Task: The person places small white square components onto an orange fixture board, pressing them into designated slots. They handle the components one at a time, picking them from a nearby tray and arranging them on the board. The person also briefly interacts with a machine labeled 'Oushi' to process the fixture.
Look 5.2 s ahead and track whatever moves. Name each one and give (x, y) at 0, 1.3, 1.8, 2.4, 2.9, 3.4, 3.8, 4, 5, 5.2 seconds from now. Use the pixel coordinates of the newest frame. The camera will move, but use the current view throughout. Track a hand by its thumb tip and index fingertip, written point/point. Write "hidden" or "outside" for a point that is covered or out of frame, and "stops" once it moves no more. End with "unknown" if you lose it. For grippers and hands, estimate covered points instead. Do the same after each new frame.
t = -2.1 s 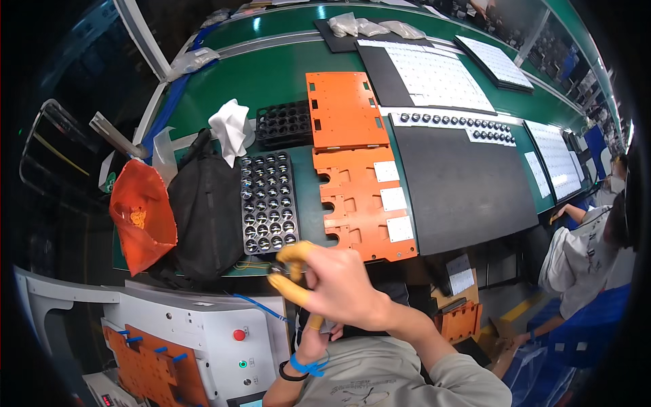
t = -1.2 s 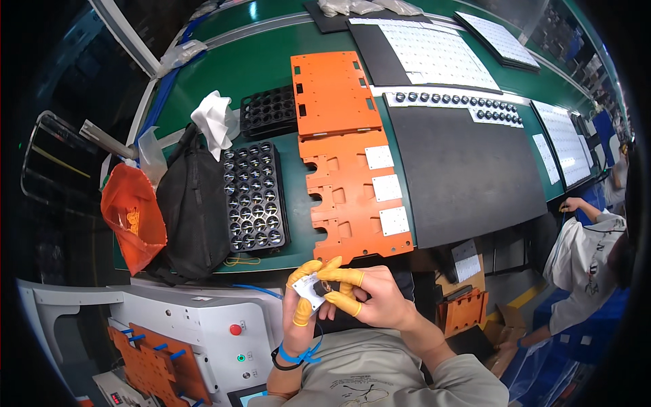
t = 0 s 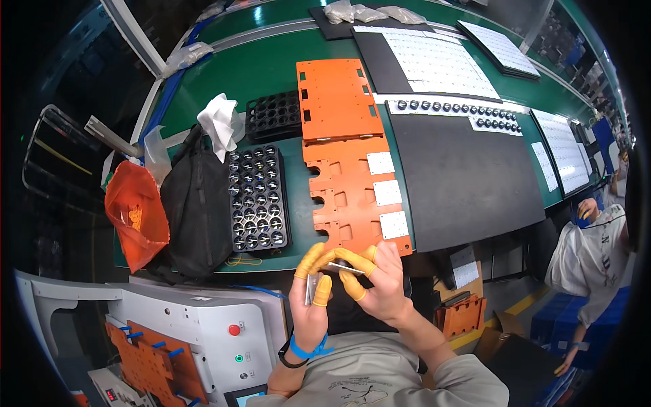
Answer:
white square plate: (345, 268) (327, 234) stops
white square plate: (311, 289) hidden hidden (295, 301) (301, 314) (281, 300) (287, 297) (294, 308) (297, 300) (301, 293)
white square plate: hidden hidden hidden hidden hidden hidden (276, 312) (277, 311) (285, 309) (285, 302)
small black round lens: (346, 264) hidden hidden hidden hidden (279, 255) (301, 293) (307, 300) (308, 295) (311, 288)
left hand: (325, 277)/(322, 251) (316, 238)/(310, 244) (320, 250)/(308, 244) (312, 308)/(300, 286) (290, 314)/(314, 294) (255, 305)/(290, 266) (294, 313)/(282, 263) (305, 322)/(285, 272) (308, 310)/(298, 272) (304, 302)/(304, 267)
right hand: (339, 278)/(342, 251) (357, 273)/(359, 255) (360, 272)/(360, 258) (261, 207)/(263, 184) (240, 190)/(250, 179) (287, 265)/(282, 247) (310, 303)/(299, 280) (319, 311)/(305, 288) (327, 300)/(306, 288) (334, 290)/(310, 281)

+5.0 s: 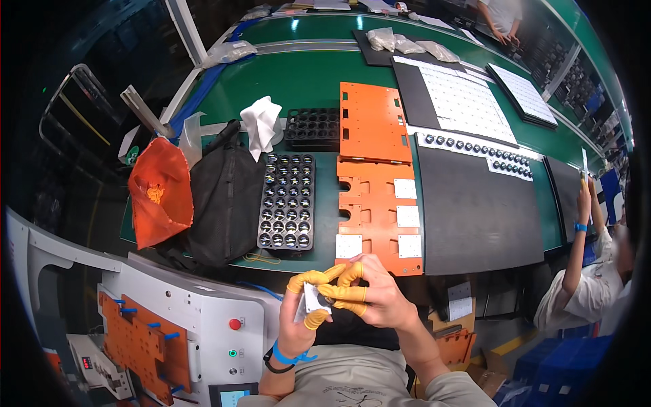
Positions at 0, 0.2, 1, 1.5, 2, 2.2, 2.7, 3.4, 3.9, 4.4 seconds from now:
white square plate: (314, 301) (317, 295) (360, 279) (355, 271) (340, 213) (340, 213) (339, 213) (338, 212) (350, 214) (350, 214)
white square plate: (301, 308) (301, 302) (312, 301) (326, 284) hidden hidden hidden hidden hidden hidden
small black round lens: (324, 298) (327, 292) (364, 276) hidden hidden hidden hidden hidden hidden hidden
left hand: (325, 310)/(317, 276) (322, 303)/(322, 272) (326, 279)/(332, 255) (350, 272)/(347, 264) (332, 214)/(320, 212) (330, 214)/(323, 216) (327, 216)/(321, 216) (331, 218)/(325, 221) (344, 230)/(327, 225) (237, 271)/(252, 261)
right hand: (340, 305)/(326, 290) (347, 298)/(329, 285) (358, 285)/(363, 263) (349, 289)/(354, 262) (356, 275)/(359, 254) (356, 278)/(359, 258) (360, 278)/(359, 259) (356, 277)/(356, 263) (359, 281)/(356, 266) (336, 250)/(345, 231)

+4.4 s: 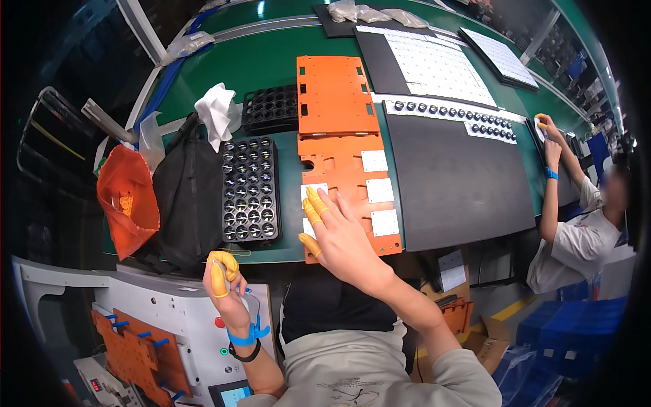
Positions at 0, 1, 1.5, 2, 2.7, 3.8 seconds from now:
white square plate: hidden (226, 275) (226, 272) (251, 287) (283, 286) (296, 279)
small black round lens: hidden hidden (227, 182) (265, 277) (288, 281) (299, 271)
left hand: (207, 269)/(222, 257) (231, 277)/(231, 249) (226, 281)/(219, 247) (272, 308)/(239, 258) (293, 304)/(277, 259) (302, 288)/(288, 250)
right hand: (307, 235)/(313, 214) (237, 171)/(253, 164) (225, 191)/(234, 180) (276, 288)/(258, 264) (296, 291)/(286, 266) (307, 291)/(296, 259)

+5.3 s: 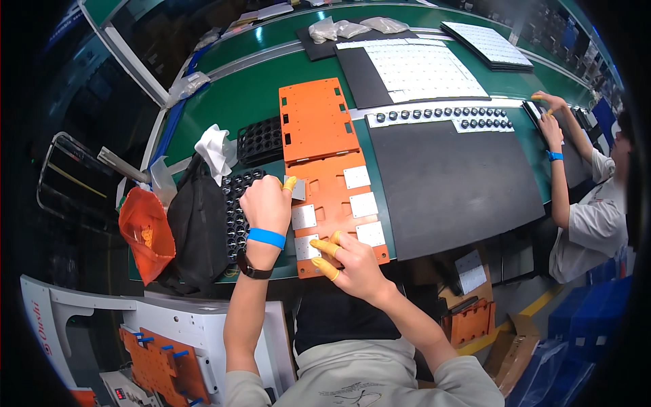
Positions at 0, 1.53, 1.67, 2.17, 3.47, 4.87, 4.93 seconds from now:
left hand: (285, 185)/(274, 190) (293, 190)/(292, 195) (293, 188)/(293, 193) (312, 200)/(293, 192) (343, 207)/(314, 200) (317, 244)/(287, 215) (320, 255)/(290, 224)
right hand: (316, 261)/(317, 244) (316, 260)/(316, 248) (321, 255)/(318, 244) (345, 251)/(342, 239) (334, 110)/(356, 91) (347, 91)/(350, 86) (348, 94)/(350, 88)

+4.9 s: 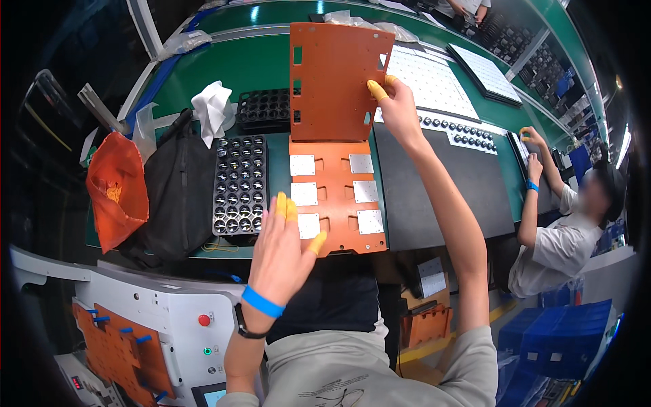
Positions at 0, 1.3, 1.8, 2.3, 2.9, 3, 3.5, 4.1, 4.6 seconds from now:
orange hinged fixture board: (334, 160) (340, 193) (366, 207) (127, 367) (110, 362) (109, 360) (108, 360) (97, 353) (97, 353)
left hand: (317, 236)/(288, 200) (333, 260)/(307, 241) (362, 296)/(326, 273) outside (153, 392)/(148, 396) (150, 390)/(146, 395) (153, 388)/(143, 394) (156, 389)/(146, 397) outside
right hand: (370, 84)/(369, 79) (395, 201)/(386, 189) (429, 231)/(420, 198) (170, 376)/(125, 315) (104, 342)/(101, 335) (102, 339)/(100, 334) (134, 346)/(111, 333) (241, 355)/(215, 350) (246, 354)/(218, 346)

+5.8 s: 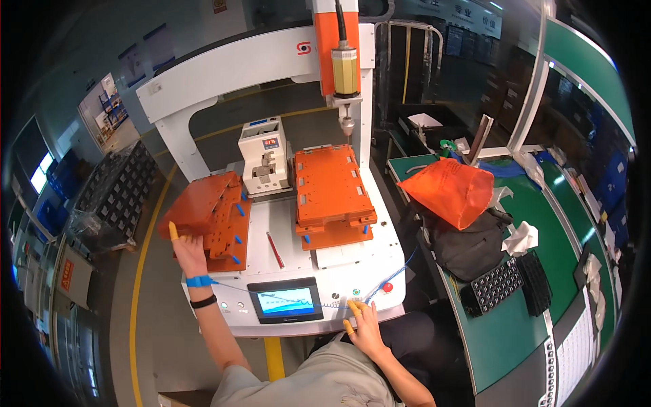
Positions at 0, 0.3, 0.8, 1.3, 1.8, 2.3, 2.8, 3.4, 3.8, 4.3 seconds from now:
orange hinged fixture board: (200, 207) (203, 211) (232, 220) (429, 333) (483, 366) (494, 351) (501, 344) (508, 342) (529, 329) (525, 327)
left hand: (173, 227)/(183, 220) (175, 224)/(179, 216) (195, 258)/(209, 237) (378, 295)/(398, 288) (438, 355)/(454, 336) (456, 358)/(461, 341) (459, 355)/(461, 334) (460, 355)/(464, 335) (462, 358)/(465, 335) (462, 360)/(464, 336)
right hand: (345, 323)/(350, 302) (341, 323)/(347, 301) (350, 328)/(358, 309) (403, 377)/(421, 362) (482, 395)/(483, 383) (499, 377)/(500, 368) (463, 373)/(505, 365) (490, 368)/(515, 357) (570, 317)/(568, 317) (552, 325)/(550, 336)

